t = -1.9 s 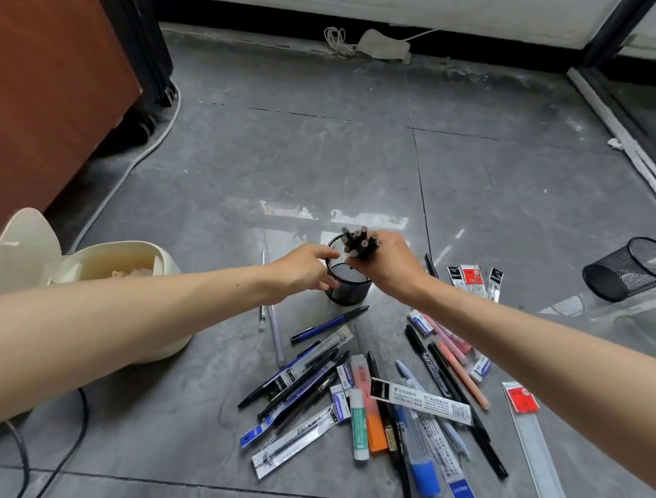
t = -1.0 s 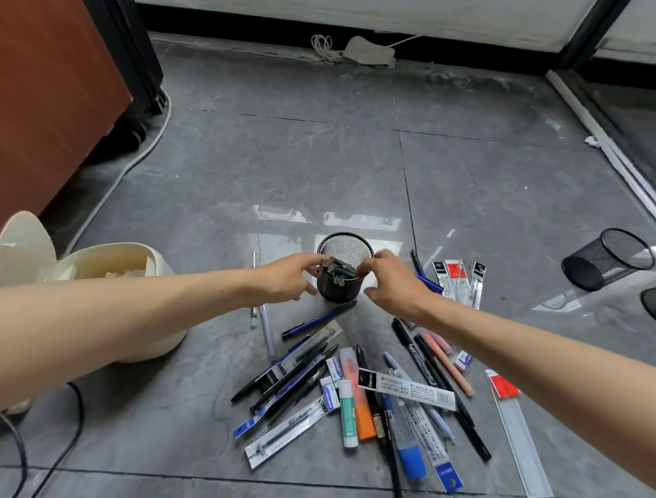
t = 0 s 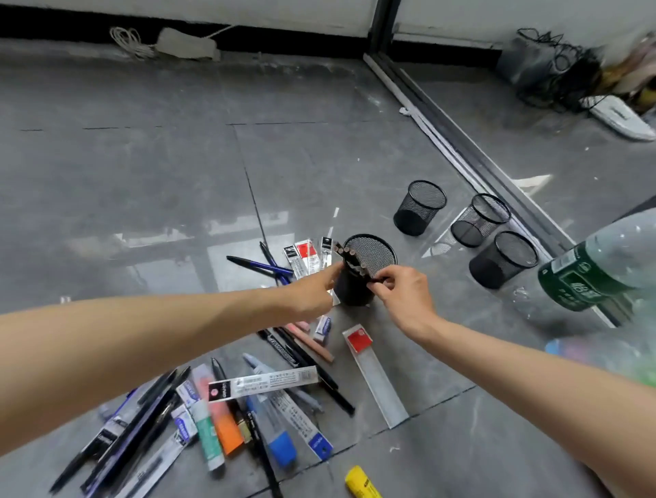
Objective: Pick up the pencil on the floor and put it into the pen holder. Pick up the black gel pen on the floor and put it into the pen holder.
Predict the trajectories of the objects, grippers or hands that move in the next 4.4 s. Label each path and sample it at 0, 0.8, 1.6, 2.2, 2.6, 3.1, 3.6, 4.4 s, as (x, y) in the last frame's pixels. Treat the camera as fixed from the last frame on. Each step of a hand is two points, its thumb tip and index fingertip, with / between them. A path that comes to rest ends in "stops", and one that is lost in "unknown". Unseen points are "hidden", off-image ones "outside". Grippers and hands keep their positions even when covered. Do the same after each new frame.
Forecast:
bundle of dark green pencils: (353, 265) (412, 256) (411, 251) stops
black mesh pen holder: (363, 270) (423, 264) stops
black mesh pen holder: (502, 259) (502, 259) (495, 283) (365, 301) (231, 273) (150, 284) (170, 278) (170, 278)
bunch of black and blue gel pens: (266, 267) (266, 267) (266, 267) (266, 267) (266, 267) (266, 267) (250, 266) (260, 255)
blue and black gel pen: (162, 345) (162, 345) (162, 345) (162, 345) (162, 345) (162, 345) (162, 345) (143, 348)
left hand: (320, 305)/(346, 263) (407, 297)/(409, 260) (388, 309)/(386, 284) (349, 304)/(342, 302) (195, 283)/(209, 288) (111, 293)/(125, 293) (135, 318)/(141, 315) (134, 357)/(124, 349)
right hand: (368, 282)/(370, 279) (467, 277)/(464, 262) (472, 289)/(474, 290) (337, 332)/(335, 323) (213, 337)/(189, 311) (237, 323)/(225, 317) (265, 264)/(256, 255) (253, 262)/(265, 264)

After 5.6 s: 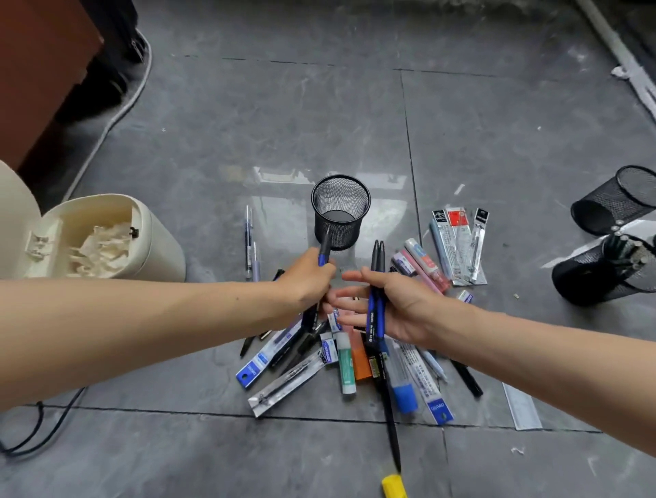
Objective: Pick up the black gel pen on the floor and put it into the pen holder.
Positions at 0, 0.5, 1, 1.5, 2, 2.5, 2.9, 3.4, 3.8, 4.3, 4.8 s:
bunch of black and blue gel pens: (376, 295) (372, 298) (452, 335) (476, 344) (453, 339) (451, 349) (470, 343) (477, 330) (471, 313) (534, 329) (511, 324)
blue and black gel pen: (320, 269) (365, 297) hidden hidden hidden hidden hidden hidden hidden hidden hidden
slim black gel pen: (391, 423) (391, 423) (391, 423) (413, 420) (377, 330) (417, 339) hidden hidden hidden hidden hidden
white pen refill packet with black end: hidden hidden (407, 338) (418, 336) (419, 340) (421, 336) (421, 334) (439, 321) (485, 348) stops
black pen with gold label: (374, 359) (374, 359) (374, 359) (374, 359) (374, 359) (374, 359) (370, 350) (381, 361) (463, 334) (536, 350) hidden
left hand: (330, 266)/(334, 266) (358, 281)/(362, 288) (368, 399)/(380, 402) (413, 430)/(412, 423) (389, 300)/(390, 322) (434, 343)/(427, 364) (368, 347)/(377, 353) (361, 373)/(377, 373) (453, 331)/(456, 336) (416, 313)/(425, 320) (439, 345)/(440, 347)
right hand: (356, 269)/(338, 279) (352, 267)/(330, 288) (408, 319)/(419, 329) (443, 323)/(446, 335) (412, 319)/(415, 333) (409, 328)/(412, 341) (425, 334)/(440, 346) (430, 322)/(451, 329) (427, 288)/(429, 310) (491, 301)/(510, 320) (470, 317)/(492, 324)

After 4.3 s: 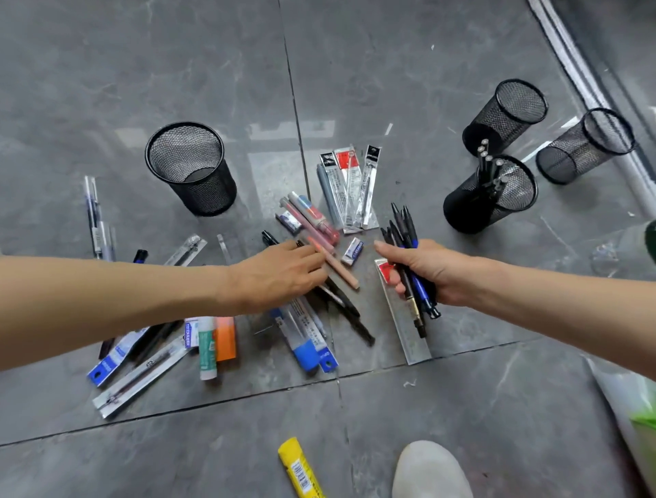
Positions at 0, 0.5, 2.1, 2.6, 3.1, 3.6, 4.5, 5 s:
bunch of black and blue gel pens: (412, 267) (393, 265) (379, 263) (355, 282) (386, 273) (388, 269) (223, 283) (239, 300)
black marker pen: (281, 261) (281, 261) hidden (324, 289) hidden hidden hidden hidden
black gel pen: (336, 292) (336, 292) (336, 292) (336, 292) (336, 292) (334, 278) hidden hidden
blue gel pen with black grip: (138, 259) (138, 259) (138, 259) (138, 259) (138, 259) (138, 259) (138, 259) (133, 289)
left hand: (297, 272)/(310, 277) (322, 301)/(327, 302) unknown
right hand: (369, 246)/(389, 262) (353, 265)/(373, 269) (346, 258)/(354, 263) (320, 239)/(315, 275) (341, 264)/(353, 268) (349, 256)/(358, 265) (177, 285)/(181, 286) (197, 309)/(210, 307)

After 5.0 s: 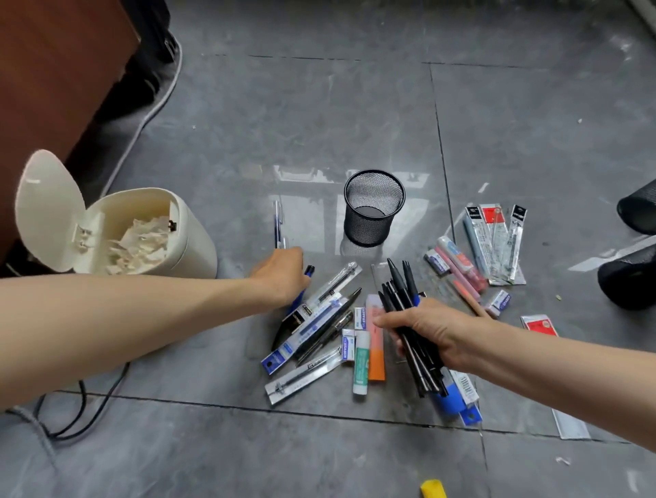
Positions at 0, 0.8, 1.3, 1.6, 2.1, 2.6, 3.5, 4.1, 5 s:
bunch of black and blue gel pens: (413, 327) (421, 331) (407, 282) (350, 307) (353, 309) (345, 317) (331, 344) (366, 344) (385, 349)
blue gel pen with black grip: (296, 298) (313, 290) (241, 261) (249, 245) (274, 240) (300, 290) (328, 358) (358, 362) (375, 367)
clear gel pen: (278, 225) (278, 225) (278, 225) (278, 225) (278, 225) (311, 268) (321, 346) hidden hidden
lavender gel pen: (288, 270) (288, 270) (288, 270) (288, 270) (288, 270) (288, 270) (288, 270) (297, 275) (321, 311)
left hand: (304, 273)/(297, 272) (304, 263)/(300, 250) (221, 274)/(234, 254) (239, 263)/(247, 258) (283, 249)/(270, 255) (298, 304)/(298, 302) (330, 337)/(305, 355) (295, 283)/(284, 281) (312, 332)/(312, 319)
right hand: (371, 326)/(386, 327) (379, 323)/(389, 329) (360, 283)/(375, 284) (315, 301)/(325, 300) (319, 291)/(327, 290) (324, 283)/(330, 290) (299, 320)/(298, 324) (340, 332)/(343, 329) (360, 334)/(366, 331)

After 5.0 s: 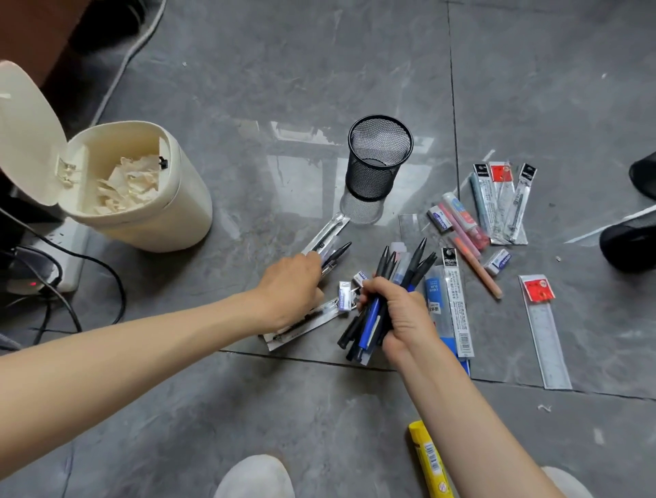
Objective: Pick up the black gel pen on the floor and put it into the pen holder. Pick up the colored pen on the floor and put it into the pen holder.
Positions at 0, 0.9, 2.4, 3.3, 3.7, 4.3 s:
black mesh pen holder: (376, 157) (376, 157) (371, 170) (372, 171) (372, 170) (379, 171)
bunch of black and blue gel pens: (383, 300) (352, 275) (414, 108) (397, 146) (393, 153) (394, 155)
blue gel pen with black grip: (371, 318) (344, 301) hidden hidden hidden hidden
lavender gel pen: (320, 263) (325, 294) hidden hidden hidden hidden
left hand: (310, 283)/(310, 270) (341, 295)/(346, 283) (363, 178)/(375, 139) (381, 181)/(377, 145) (379, 180)/(371, 150) (362, 194)/(369, 134)
right hand: (359, 286)/(365, 282) (320, 255)/(317, 255) (390, 104)/(412, 102) (368, 134)/(381, 144) (364, 156)/(388, 154) (391, 171)/(436, 150)

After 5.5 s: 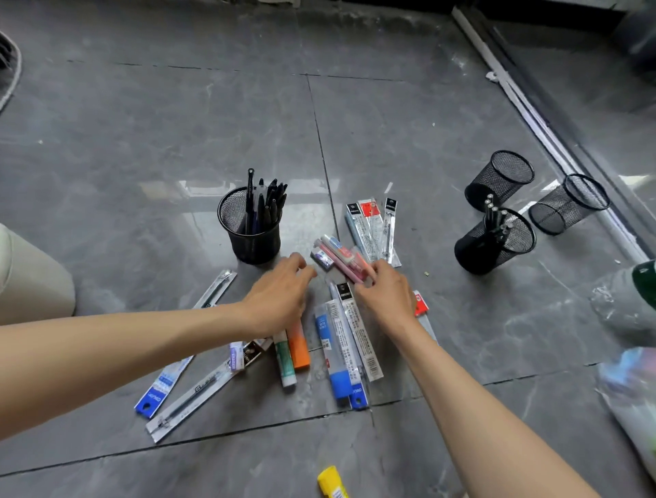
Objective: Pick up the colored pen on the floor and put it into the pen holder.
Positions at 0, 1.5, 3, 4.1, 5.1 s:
bunch of pink and pale blue pens: (355, 269) (352, 231) (288, 285) (137, 222) (189, 174)
left hand: (304, 290)/(313, 271) (322, 280)/(337, 279) (276, 295)/(302, 283) (233, 212)/(235, 213) (241, 193)/(233, 197)
right hand: (361, 282)/(364, 273) (350, 251)/(360, 252) (283, 254)/(290, 265) (272, 228)/(232, 233) (252, 227)/(270, 220)

